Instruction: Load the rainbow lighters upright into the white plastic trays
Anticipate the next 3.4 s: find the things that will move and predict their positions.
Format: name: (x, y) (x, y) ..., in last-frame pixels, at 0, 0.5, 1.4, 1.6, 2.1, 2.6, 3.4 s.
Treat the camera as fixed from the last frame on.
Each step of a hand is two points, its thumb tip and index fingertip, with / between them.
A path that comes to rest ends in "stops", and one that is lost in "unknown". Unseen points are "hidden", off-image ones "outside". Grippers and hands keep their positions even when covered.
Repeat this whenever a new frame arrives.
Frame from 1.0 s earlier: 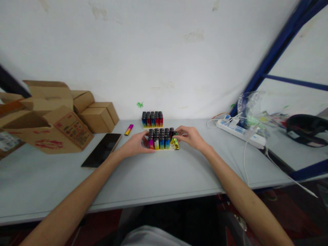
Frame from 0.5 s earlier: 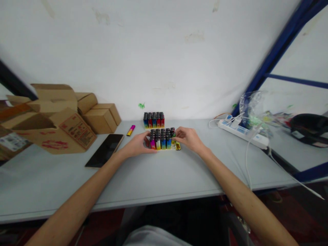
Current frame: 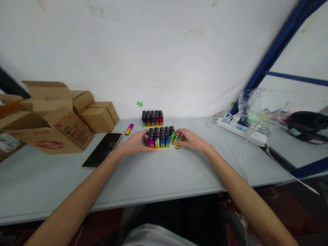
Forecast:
green-yellow gradient lighter: (177, 143) (180, 135) (189, 129) (189, 128) (187, 128) (181, 140) (170, 140)
left hand: (156, 150)/(152, 138) (154, 151)/(151, 137) (154, 150)/(151, 138) (154, 150)/(151, 137) (154, 150)/(150, 138) (155, 150)/(151, 137) (144, 138)/(143, 127)
right hand: (176, 144)/(175, 135) (178, 138)/(177, 133) (187, 122)/(190, 131) (187, 120)/(189, 131) (186, 118)/(184, 131) (178, 135)/(177, 135) (169, 140)/(173, 137)

